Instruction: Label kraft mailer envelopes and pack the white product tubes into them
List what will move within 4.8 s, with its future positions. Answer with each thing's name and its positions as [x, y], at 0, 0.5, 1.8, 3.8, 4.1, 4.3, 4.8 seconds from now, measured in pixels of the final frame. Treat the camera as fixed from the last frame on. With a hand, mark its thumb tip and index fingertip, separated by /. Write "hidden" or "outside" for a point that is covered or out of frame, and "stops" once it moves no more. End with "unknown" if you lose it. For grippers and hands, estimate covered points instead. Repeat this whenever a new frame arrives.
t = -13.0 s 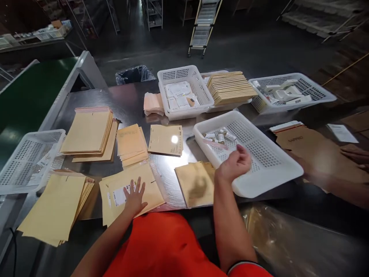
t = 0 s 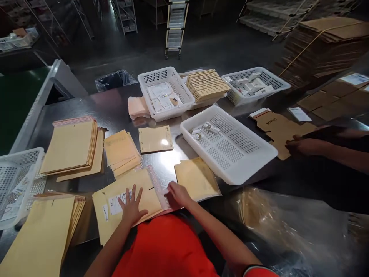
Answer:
right hand: [174, 184]/[173, 187] [164, 184]/[164, 185] [159, 211]/[159, 212] outside unknown

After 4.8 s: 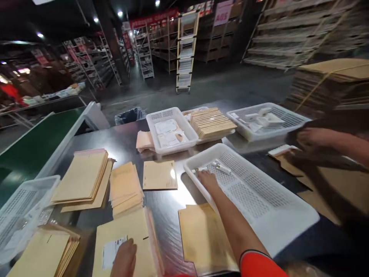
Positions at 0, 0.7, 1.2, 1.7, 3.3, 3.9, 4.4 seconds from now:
labeled kraft bubble mailer: [124, 246] [124, 246] [124, 246] [124, 246] [124, 246] [124, 246] [109, 251]
white product tube: [199, 172] [145, 232] hidden hidden hidden hidden hidden
bunch of printed kraft envelopes: hidden hidden hidden hidden [152, 239] [149, 260] [170, 251]
right hand: [202, 177]/[198, 175] [137, 234]/[142, 231] [208, 240]/[218, 237] [218, 239]/[216, 240] [171, 240]/[172, 225] [169, 267]/[169, 243] [186, 259]/[183, 236]

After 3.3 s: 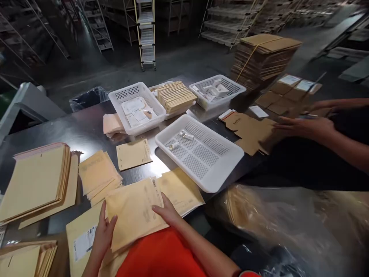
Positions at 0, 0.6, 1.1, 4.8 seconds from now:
labeled kraft bubble mailer: [89, 239] [89, 239] [96, 239] [106, 240]
bunch of printed kraft envelopes: [135, 212] [136, 229] [153, 214] hidden
left hand: [117, 213]/[108, 203] [115, 220]/[118, 220] [121, 228]/[126, 228] unknown
right hand: [152, 206]/[152, 194] [152, 227]/[151, 209] [166, 214]/[163, 199] [146, 222]/[144, 189]

